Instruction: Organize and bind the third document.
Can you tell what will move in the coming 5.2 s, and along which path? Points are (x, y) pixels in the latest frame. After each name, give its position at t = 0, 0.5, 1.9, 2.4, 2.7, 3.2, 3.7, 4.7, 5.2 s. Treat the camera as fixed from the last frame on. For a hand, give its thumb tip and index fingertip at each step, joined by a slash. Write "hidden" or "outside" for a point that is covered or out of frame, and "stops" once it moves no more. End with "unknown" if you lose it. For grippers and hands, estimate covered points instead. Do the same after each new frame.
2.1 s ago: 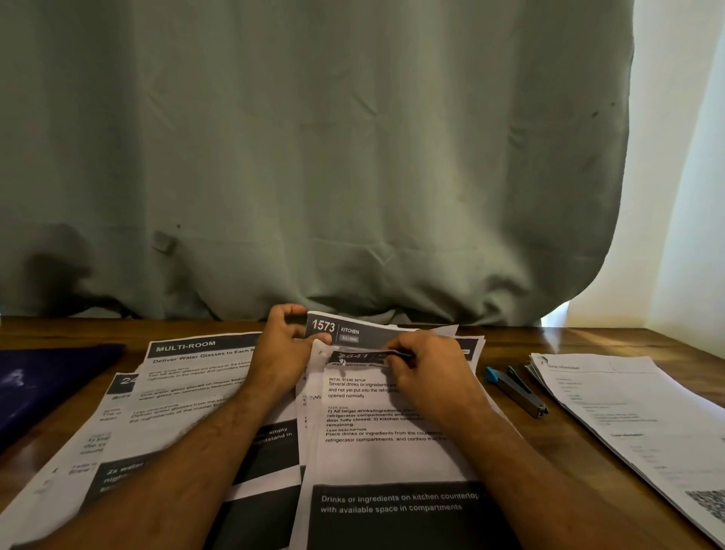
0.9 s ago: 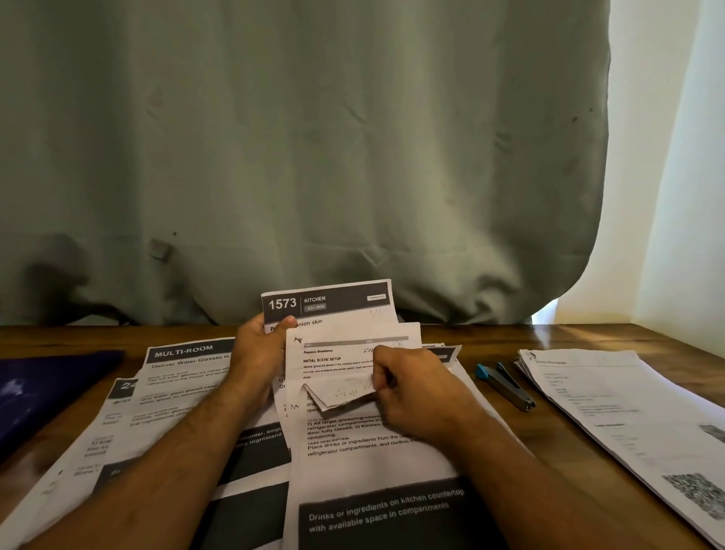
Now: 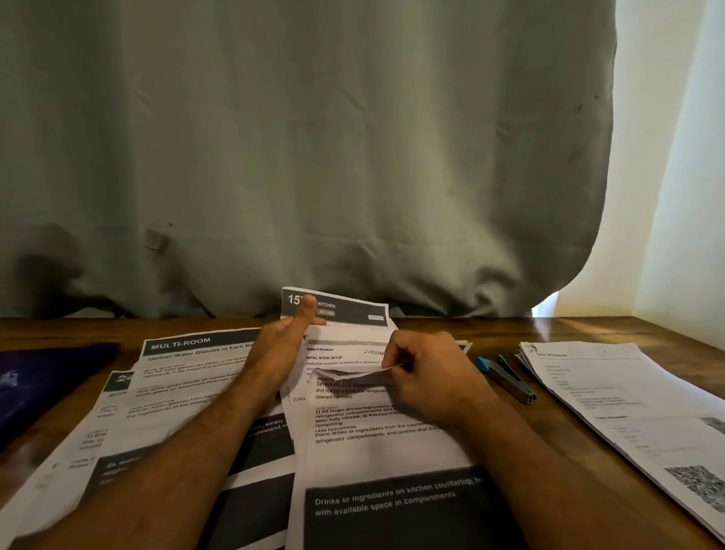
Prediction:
paper bundle headed 2641: (391, 448) (391, 440) (408, 431) (421, 455) (421, 454) (420, 454) (418, 453) (416, 428) (413, 415)
sheet headed 1573 Kitchen: (338, 320) (363, 309) (346, 317) (362, 344) (374, 365) (371, 349) (368, 337) (374, 340) (334, 329)
sheet with photo and QR code: hidden hidden hidden (350, 343) (350, 343) (327, 345) (353, 316) (355, 263) (319, 199)
left hand: (322, 307)/(328, 326) (336, 325)/(345, 318) (339, 347)/(346, 326) (331, 314)/(340, 329) (329, 366)/(301, 336) (321, 360)/(284, 343) (332, 332)/(315, 309) (309, 188)/(306, 191) (214, 139)/(212, 136)
right hand: (388, 367)/(385, 368) (387, 353)/(377, 321) (383, 345)/(372, 308) (403, 368)/(398, 365) (405, 373)/(401, 371) (399, 353)/(387, 343) (398, 346)/(388, 327) (393, 362)/(391, 330) (412, 298)/(404, 290)

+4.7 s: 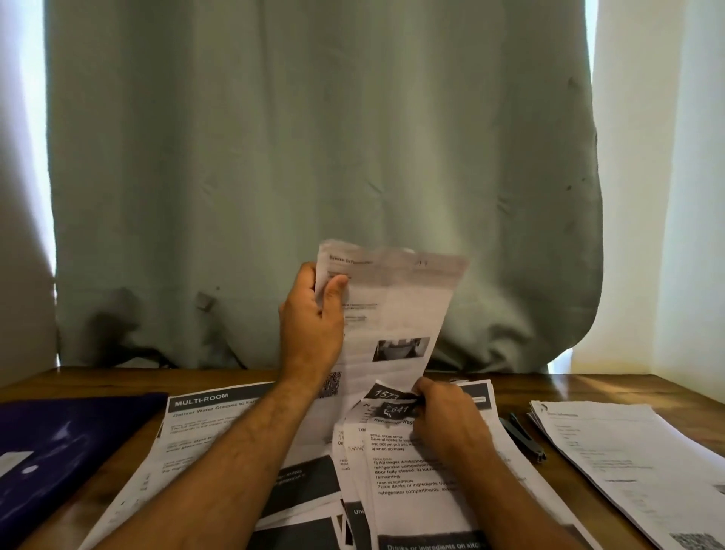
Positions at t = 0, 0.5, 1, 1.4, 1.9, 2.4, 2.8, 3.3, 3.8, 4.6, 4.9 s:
paper bundle headed 2641: (431, 482) (426, 468) (399, 407) (380, 280) (376, 381) (373, 471) (374, 476) (372, 480) (367, 481) (367, 497) (361, 506)
sheet headed 1573 Kitchen: (391, 395) (340, 390) stops
sheet with photo and QR code: (374, 335) (346, 283) (340, 246) (360, 121) (279, 296) (293, 369) (308, 360) hidden hidden hidden hidden
sheet headed MULTI-ROOM: (210, 437) (210, 437) (210, 437) (210, 437) (210, 437) (210, 437) (210, 437) (210, 437) (210, 437) (210, 437) (215, 461)
left hand: (338, 271)/(335, 272) (267, 236)/(266, 233) (265, 186)/(268, 178) (279, 142)/(291, 125) (300, 313)/(312, 309) (291, 370)/(314, 376) (327, 380)/(330, 374) (318, 378)/(324, 376) (320, 370)/(325, 370) (259, 385)/(253, 380) (235, 430)/(198, 399)
right hand: (408, 416)/(407, 385) (423, 359)/(417, 351) (406, 296)/(395, 286) (401, 148)/(386, 139) (359, 279)/(343, 270) (352, 368)/(345, 361) (354, 366)/(347, 356) (350, 362)/(348, 342) (349, 367)/(350, 333) (345, 405)/(339, 402) (333, 427)/(327, 424)

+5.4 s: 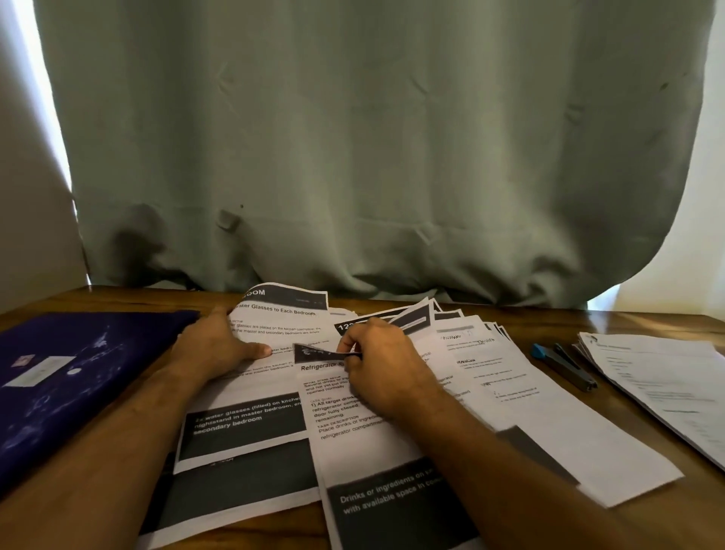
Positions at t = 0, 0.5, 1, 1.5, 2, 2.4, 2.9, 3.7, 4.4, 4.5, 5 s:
paper bundle headed 2641: (391, 433) (392, 431) (359, 401) (346, 421) (347, 425) (345, 424) (336, 416) (370, 295) (411, 270) (404, 315) (397, 397)
sheet headed MULTI-ROOM: (261, 374) (263, 348) (243, 360) (208, 394) (219, 401) (213, 402) (220, 399) (233, 378) stops
white sheet with thin gray header: hidden hidden hidden (281, 331) (287, 323) (286, 308) (258, 281) (292, 16) (288, 248) (292, 292) (312, 386)
left hand: (270, 350)/(231, 313) (256, 305)/(225, 276) (235, 313)/(245, 302) (234, 328)/(245, 319) (258, 319)/(241, 305) (237, 290)/(244, 292) (200, 216)/(205, 218) outside (301, 184)/(320, 197) (308, 242)/(327, 252) (317, 323)/(331, 317)
right hand: (339, 361)/(332, 354) (343, 362)/(335, 354) (317, 322)/(317, 257) (309, 349)/(300, 344) (309, 359)/(297, 353) (308, 337)/(300, 331) (302, 334)/(296, 314) (362, 156)/(360, 149) (401, 121)/(398, 111) (391, 193)/(390, 187) (373, 304)/(371, 301)

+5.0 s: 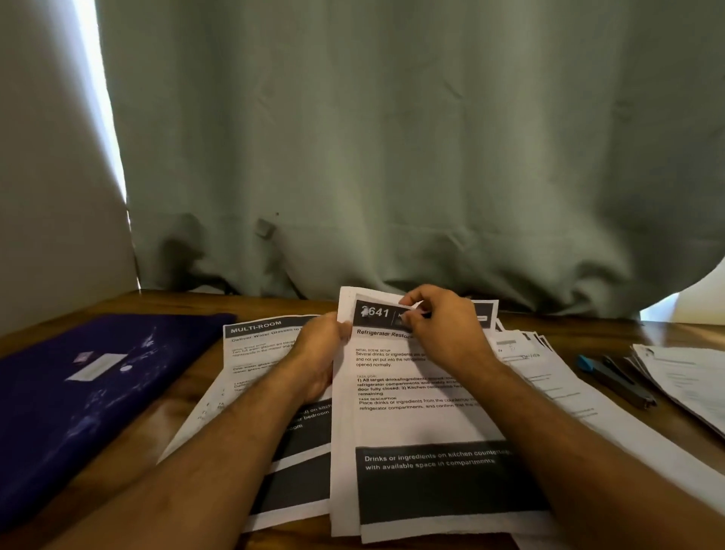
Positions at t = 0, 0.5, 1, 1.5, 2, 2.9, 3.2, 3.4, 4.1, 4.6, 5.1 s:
paper bundle headed 2641: (431, 406) (428, 401) (428, 404) (417, 397) (411, 382) (418, 394) (479, 378) (521, 387) (523, 424) (522, 429) (508, 422)
sheet headed 1573 Kitchen: (416, 326) (416, 326) (416, 326) (416, 326) (416, 326) (416, 326) (416, 326) (416, 326) (416, 326) (417, 335) (442, 312)
white form with handwritten notes: (589, 425) (589, 425) (589, 425) (589, 425) (589, 425) (589, 425) (589, 425) (589, 425) (589, 425) (589, 425) (526, 369)
left hand: (349, 328)/(362, 322) (366, 290)/(379, 307) (365, 306)/(375, 308) (349, 295)/(360, 297) (333, 289)/(345, 285) (354, 301)/(364, 295) (403, 284)/(411, 276) (436, 284)/(445, 288) (440, 353)/(421, 332) (435, 355)/(406, 331) (417, 319)/(406, 304)
right hand: (405, 310)/(403, 306) (408, 295)/(407, 294) (405, 296)/(407, 294) (398, 279)/(387, 263) (368, 268)/(356, 249) (383, 290)/(367, 275) (430, 261)/(410, 257) (467, 261)/(448, 255) (483, 335)/(480, 330) (483, 342)/(479, 337) (464, 330)/(455, 322)

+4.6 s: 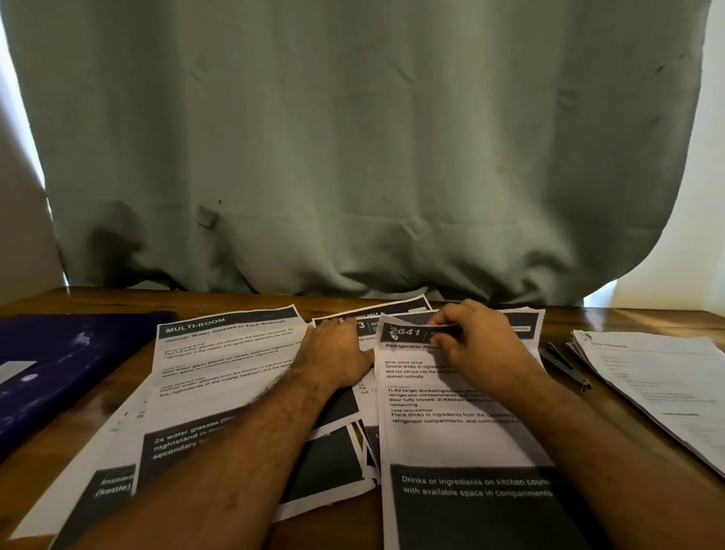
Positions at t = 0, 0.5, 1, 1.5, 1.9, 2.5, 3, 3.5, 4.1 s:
paper bundle headed 2641: (467, 420) (453, 413) (444, 410) (444, 409) (446, 407) (454, 399) (450, 407) (441, 405) (443, 401)
sheet headed 1573 Kitchen: (367, 328) (391, 304) (381, 275) (375, 306) hidden hidden hidden hidden hidden
white form with handwritten notes: (367, 397) (381, 353) (395, 307) hidden hidden hidden hidden hidden hidden
white sheet with thin gray header: hidden hidden hidden hidden hidden (367, 355) (379, 312) stops
left hand: (385, 348)/(358, 324) (366, 312)/(356, 296) (331, 295)/(340, 292) (345, 300)/(328, 282) (375, 311)/(389, 306) (354, 292)/(366, 295) (332, 290)/(347, 291) (346, 315)/(350, 290) (339, 298)/(343, 282)
right hand: (430, 333)/(425, 328) (411, 321)/(403, 313) (396, 342)/(390, 327) (403, 318)/(398, 314) (419, 311)/(422, 311) (427, 306)/(423, 303) (404, 343)/(403, 333) (400, 337)/(396, 327) (400, 336)/(397, 326)

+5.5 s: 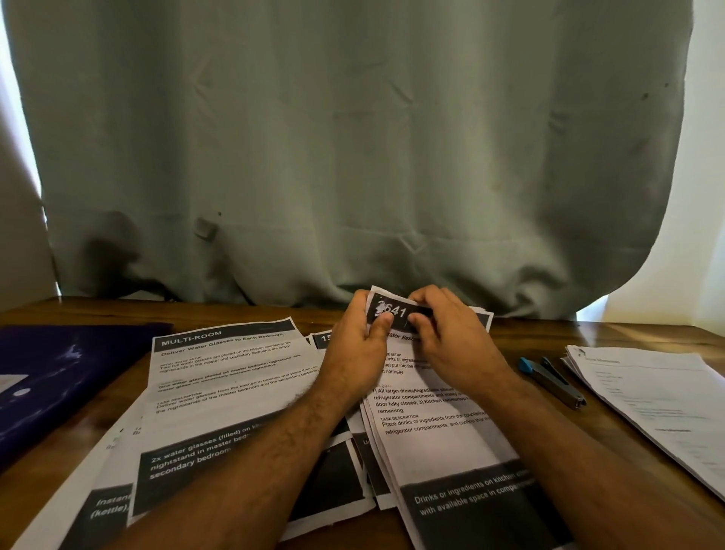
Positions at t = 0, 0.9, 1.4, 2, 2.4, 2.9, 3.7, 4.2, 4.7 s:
paper bundle headed 2641: (451, 420) (476, 442) (477, 435) (475, 445) (477, 444) (475, 438) stops
sheet headed 1573 Kitchen: (322, 341) (322, 341) (322, 341) (322, 341) (381, 343) (397, 320) (404, 346) (400, 354) (406, 354)
white form with handwritten notes: hidden (398, 354) (411, 322) (396, 377) hidden hidden hidden hidden hidden
sheet headed 1226: hidden hidden hidden hidden hidden hidden (392, 327) (377, 331) (390, 340)
left hand: (389, 308)/(391, 303) (373, 360)/(364, 346) (364, 314)/(369, 312) (373, 354)/(343, 344) (372, 360)/(333, 350) (362, 333)/(344, 295) (364, 316)/(356, 327) (356, 343)/(333, 305) (388, 343)/(396, 354)
right hand: (411, 310)/(407, 303) (428, 372)/(420, 366) (431, 357)/(420, 337) (423, 378)/(419, 373) (421, 376)/(413, 370) (422, 366)/(415, 360) (429, 359)/(427, 356) (427, 364)/(424, 362) (427, 360)/(415, 335)

